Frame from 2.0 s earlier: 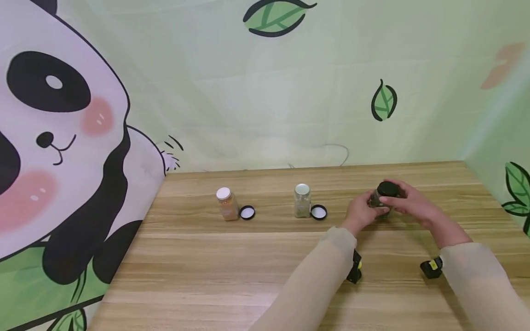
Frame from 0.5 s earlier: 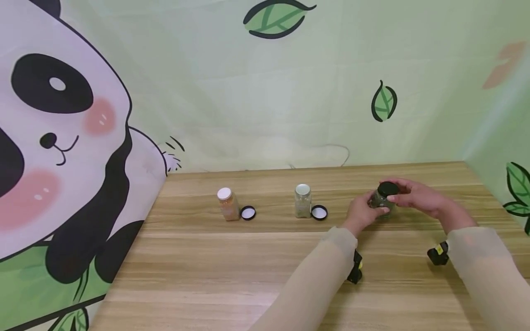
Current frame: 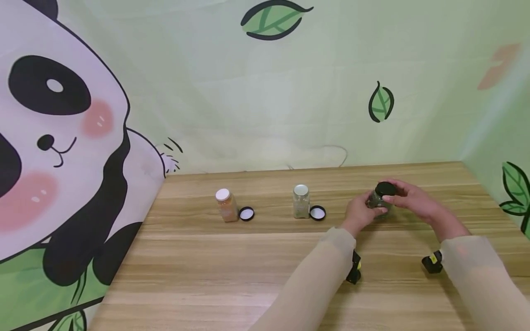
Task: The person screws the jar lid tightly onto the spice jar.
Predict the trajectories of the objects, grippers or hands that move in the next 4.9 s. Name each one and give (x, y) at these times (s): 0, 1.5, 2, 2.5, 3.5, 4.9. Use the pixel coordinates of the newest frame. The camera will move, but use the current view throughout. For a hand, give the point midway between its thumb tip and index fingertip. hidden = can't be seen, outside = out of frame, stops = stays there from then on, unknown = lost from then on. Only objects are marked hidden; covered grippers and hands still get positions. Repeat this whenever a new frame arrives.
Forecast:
left hand: (369, 197) (369, 198) (369, 197) (365, 194) (360, 201) (342, 223)
right hand: (369, 188) (369, 186) (369, 186) (378, 183) (380, 197) (359, 221)

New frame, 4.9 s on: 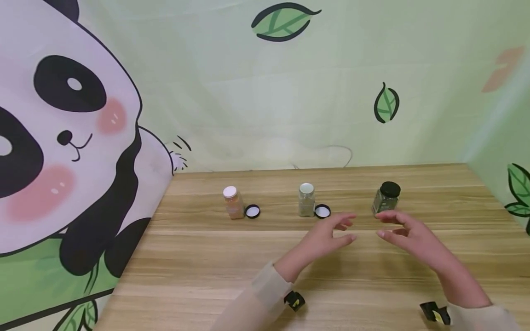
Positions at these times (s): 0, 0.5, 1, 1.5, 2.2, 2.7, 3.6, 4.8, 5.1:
left hand: (347, 221) (336, 227) (310, 230) (290, 220) (284, 202) (292, 194) (297, 194) (300, 196) (300, 196)
right hand: (364, 219) (352, 224) (341, 225) (330, 220) (321, 205) (315, 200) (314, 201) (314, 209) (313, 209)

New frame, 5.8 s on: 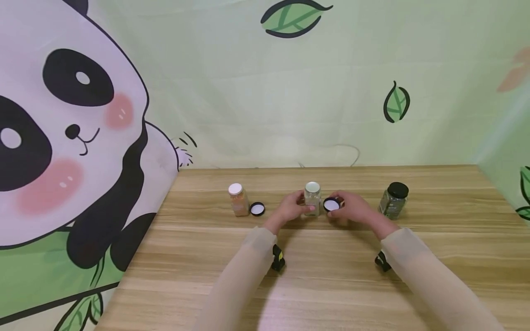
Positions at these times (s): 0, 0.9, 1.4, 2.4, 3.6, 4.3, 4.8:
black lid with white liner: (331, 204) (329, 191) (329, 190) (325, 183) (313, 185) stops
right hand: (321, 204) (319, 191) (318, 190) (312, 183) (304, 184) stops

